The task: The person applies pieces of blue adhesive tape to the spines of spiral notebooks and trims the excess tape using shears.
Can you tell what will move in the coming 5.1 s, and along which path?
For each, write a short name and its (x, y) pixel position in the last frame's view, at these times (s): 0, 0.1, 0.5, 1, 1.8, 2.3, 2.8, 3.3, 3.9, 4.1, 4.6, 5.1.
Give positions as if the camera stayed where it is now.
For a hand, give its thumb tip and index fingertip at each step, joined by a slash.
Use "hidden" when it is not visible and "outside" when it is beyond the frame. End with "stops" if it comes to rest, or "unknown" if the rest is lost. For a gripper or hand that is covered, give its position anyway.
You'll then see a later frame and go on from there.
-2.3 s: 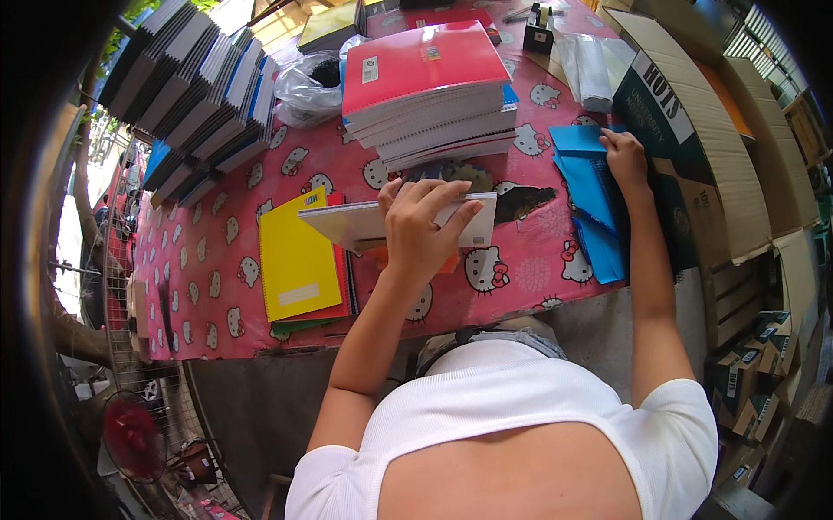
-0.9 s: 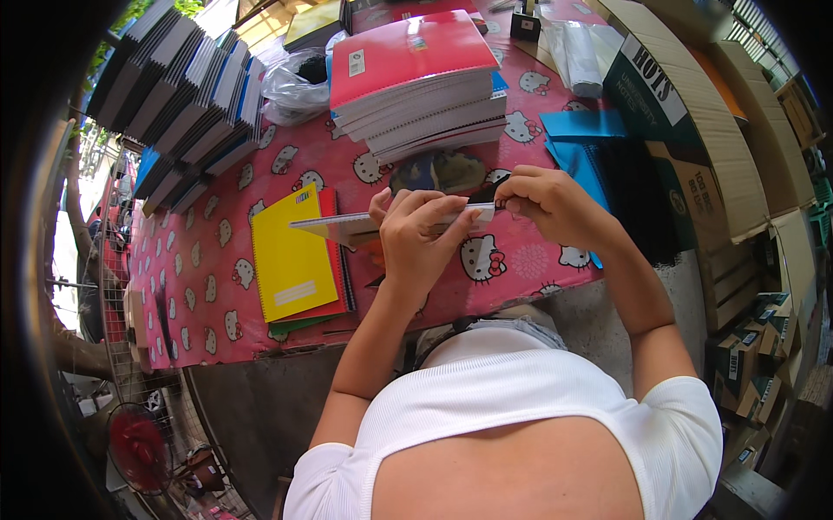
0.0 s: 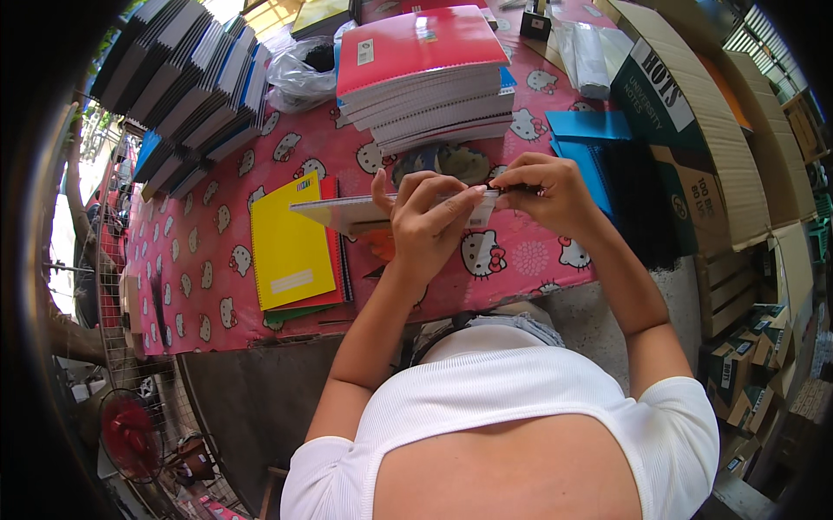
white notebook: (371, 212) (371, 214) (371, 216) (370, 215) (365, 213) (367, 211) (367, 212) (367, 214) (354, 220) (361, 215) (356, 215) (433, 209)
blue slipper: (442, 162) (442, 162) (442, 162) (442, 162) (442, 162) (442, 162) (442, 162) (442, 162) (437, 146) (475, 167) (509, 125) (461, 148)
black spiral coil: (518, 188) (520, 184) (521, 194) (519, 206) (510, 184) (507, 180) (502, 180) (489, 190) (533, 216) (522, 195) (511, 184) (501, 188)
left hand: (473, 202)/(481, 189) (470, 206)/(483, 192) (472, 221)/(482, 217) (474, 225)/(481, 224) (462, 197)/(455, 186) (465, 196)/(459, 183) (462, 194)/(455, 185) (465, 204)/(459, 193) (457, 214)/(439, 204) (462, 205)/(441, 198) (454, 201)/(423, 173) (409, 207)/(387, 194)
right hand: (500, 200)/(495, 184) (503, 198)/(495, 182) (506, 209)/(496, 194) (505, 222)/(495, 209) (506, 189)/(497, 170) (509, 192)/(495, 171) (503, 184)/(496, 173) (482, 193)/(488, 182) (480, 174)/(470, 145) (506, 183)/(487, 142) (504, 177)/(478, 134) (469, 176)/(443, 143)

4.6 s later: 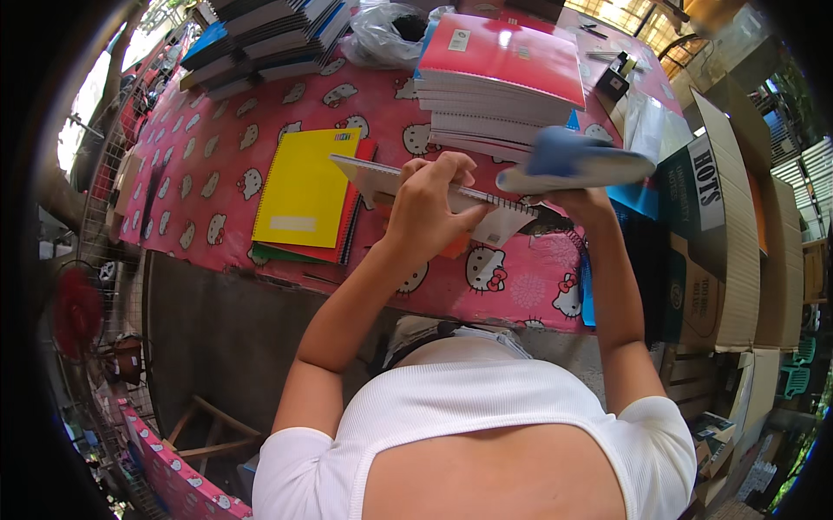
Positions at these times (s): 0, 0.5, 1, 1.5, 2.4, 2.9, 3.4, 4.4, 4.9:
white notebook: (393, 185) (439, 213) (399, 216) (370, 207) (345, 213) (346, 215) (357, 216) (398, 177) (452, 206)
blue slipper: (575, 164) (529, 164) (465, 158) (469, 143) (439, 149) (426, 135) (427, 110) hidden hidden
blue-handled cutters: hidden hidden hidden hidden hidden hidden hidden (589, 267) (497, 302)
black spiral coil: (547, 216) (531, 216) (513, 211) (478, 192) (454, 193) (436, 186) (428, 187) (483, 203) (496, 218)
left hand: (488, 210)/(472, 172) (443, 198)/(428, 178) (425, 191)/(406, 169) (406, 181)/(392, 160) (396, 181)/(386, 154) (388, 174)/(360, 140) (365, 168)/(352, 145) (424, 285)/(434, 276) (454, 276)/(456, 263)
right hand: (539, 207)/(531, 159) (507, 193)/(496, 154) (479, 188)/(469, 144) (468, 179)/(453, 142) (447, 173)/(430, 145) (434, 170)/(413, 137) (416, 163)/(394, 132) (576, 275)/(597, 253) (489, 323)/(502, 282)

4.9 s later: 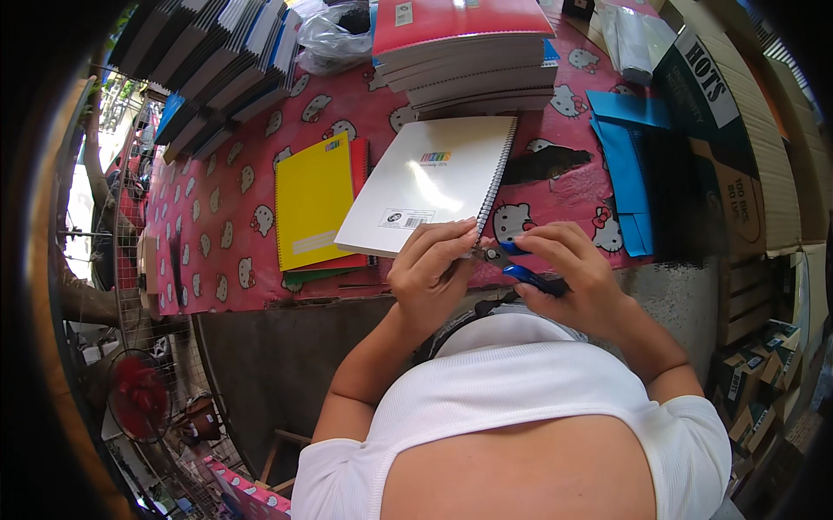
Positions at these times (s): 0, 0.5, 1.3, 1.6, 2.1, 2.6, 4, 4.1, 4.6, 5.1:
white notebook: (429, 182) (408, 177) (310, 208) stops
pink notebook: (462, 18) (462, 18) (462, 18) (457, 7) outside (445, 146) (397, 162) (393, 165) (407, 178) (431, 192)
blue-handled cutters: (521, 264) (524, 251) hidden hidden hidden (634, 190) stops
orange and wood notebook stand: (436, 204) (436, 204) (436, 204) (430, 190) (402, 189) stops
black spiral coil: (497, 175) (473, 172) (357, 201) stops
black spiral coil: hidden hidden hidden hidden hidden hidden hidden hidden (550, 192) (537, 225)
left hand: (477, 247)/(473, 233) (429, 218)/(422, 204) (364, 164)/(343, 147) (432, 185)/(428, 154) (423, 140)/(382, 103) (335, 163)/(315, 154) (509, 154)/(503, 139) (509, 159)/(501, 141) (506, 201)/(502, 183) (501, 231)/(497, 214)
right hand: (526, 285)/(525, 239) (541, 237)/(529, 226) (395, 62)/(371, 51) (403, 54)/(374, 51) (388, 34)/(359, 21) (526, 139)/(531, 111) (588, 184)/(590, 134) (555, 220)/(559, 148) (558, 199)/(548, 177) (544, 225)/(533, 215)

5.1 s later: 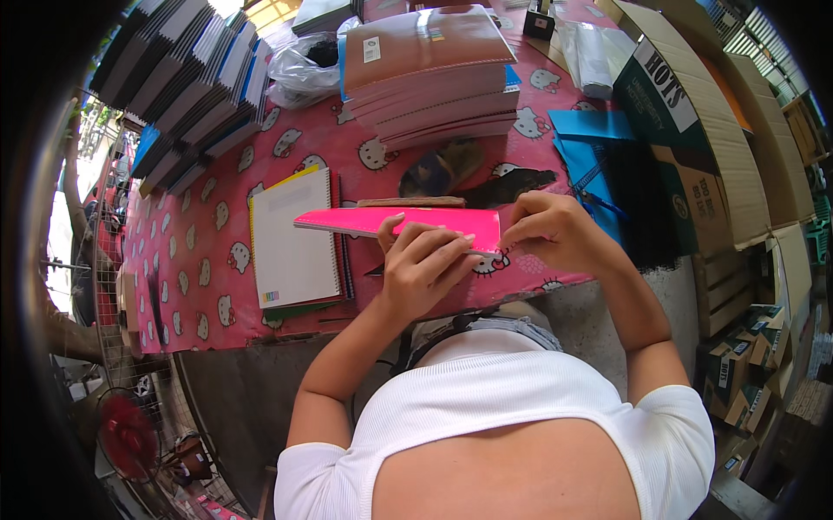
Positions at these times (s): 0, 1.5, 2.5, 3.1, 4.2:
pink notebook: (404, 224) (373, 204) (370, 196) (366, 197) (439, 192)
blue slipper: (441, 169) (441, 169) (570, 131) (552, 131) (449, 108)
black spiral coil: (508, 248) (505, 193) (561, 231) (542, 190) (469, 177)
left hand: (474, 257)/(469, 241) (472, 206)/(467, 189) (472, 201)/(451, 190) (464, 199)/(450, 180) (399, 194)/(368, 181)
right hand: (514, 248)/(503, 240) (509, 199)/(511, 180) (524, 166)/(509, 137) (515, 180)/(509, 157) (456, 159)/(423, 128)

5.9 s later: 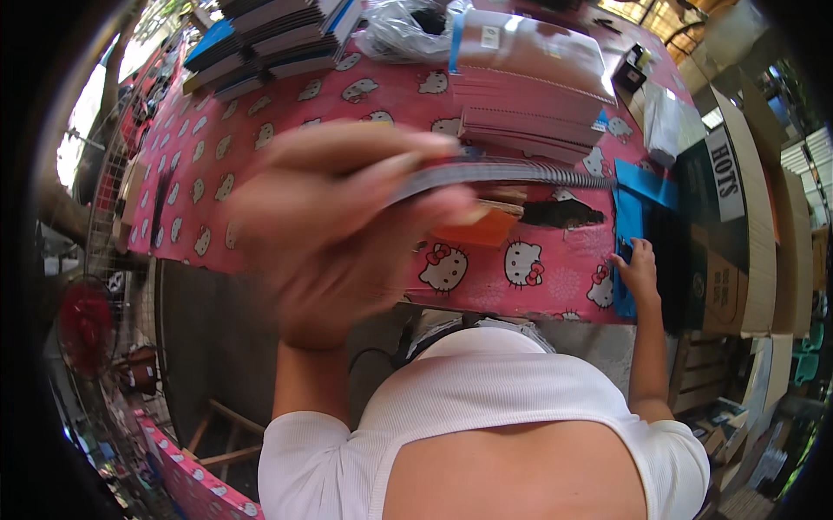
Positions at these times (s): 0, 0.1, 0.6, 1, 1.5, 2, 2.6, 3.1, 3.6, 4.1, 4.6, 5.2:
pink notebook: (456, 175) (486, 201) (470, 201) (470, 201) (383, 131) (316, 192) stops
brown notebook: (534, 52) (534, 52) (534, 52) (534, 52) (534, 52) (534, 52) (534, 52) (545, 41) (547, 41) (548, 18) (511, 177) (471, 183)
blue-handled cutters: (626, 248) (626, 261) (551, 303) (543, 301) (635, 227) hidden hidden hidden hidden (634, 243) stops
black spiral coil: (540, 173) (548, 209) (541, 231) (540, 228) (360, 75) (269, 192) (269, 192) (269, 192) (269, 192) (269, 192) hidden hidden
left hand: (439, 222)/(403, 193) (426, 334)/(407, 339) (511, 279)/(507, 267) (503, 273)/(507, 262) (275, 142)/(262, 153) (281, 176)/(263, 171) (481, 229)/(484, 204) (478, 228)/(483, 204) (475, 225)/(482, 198) (431, 125)/(393, 79) (405, 159)/(383, 133) (416, 196)/(377, 165)
right hand: (611, 252)/(629, 232) (618, 271)/(633, 252) (532, 320)/(548, 285) (529, 312)/(539, 282) (619, 231)/(633, 224) (464, 73)/(448, 53) (469, 71)/(446, 70) (468, 74)/(450, 61) (468, 73)/(449, 61) (482, 24)/outside (556, 205)/(565, 184) (516, 221)/(530, 192)

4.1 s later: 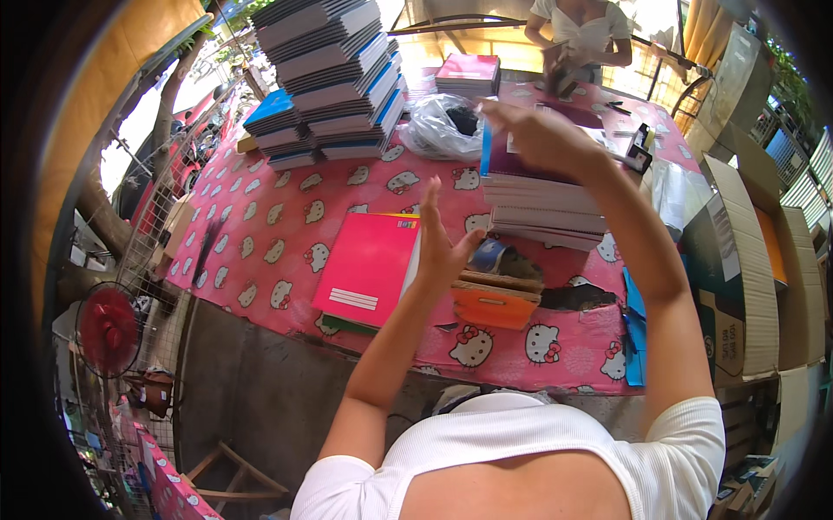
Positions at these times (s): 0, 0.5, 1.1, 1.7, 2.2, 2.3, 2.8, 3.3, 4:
brown notebook: (560, 130) (532, 265) (502, 272) (497, 273) (490, 272) (486, 273) (484, 269) (487, 288) (486, 288)
black spiral coil: hidden hidden hidden hidden hidden (679, 312) (583, 321) (585, 323) (577, 323)
left hand: (471, 221)/(442, 182) (452, 249)/(436, 228) (455, 281)/(425, 251) (551, 296)/(560, 278) (564, 289)/(558, 281) (562, 287)/(555, 277) (559, 289)/(558, 276) (543, 328)/(549, 315) (551, 328)/(546, 314)
right hand: (511, 136)/(486, 111) (573, 289)/(581, 271) (540, 304)/(552, 279) (679, 308)/(689, 313) (676, 306)/(683, 304) (682, 299)/(687, 297) (560, 354)/(583, 287) (590, 327)/(585, 310) (583, 332)/(577, 320)

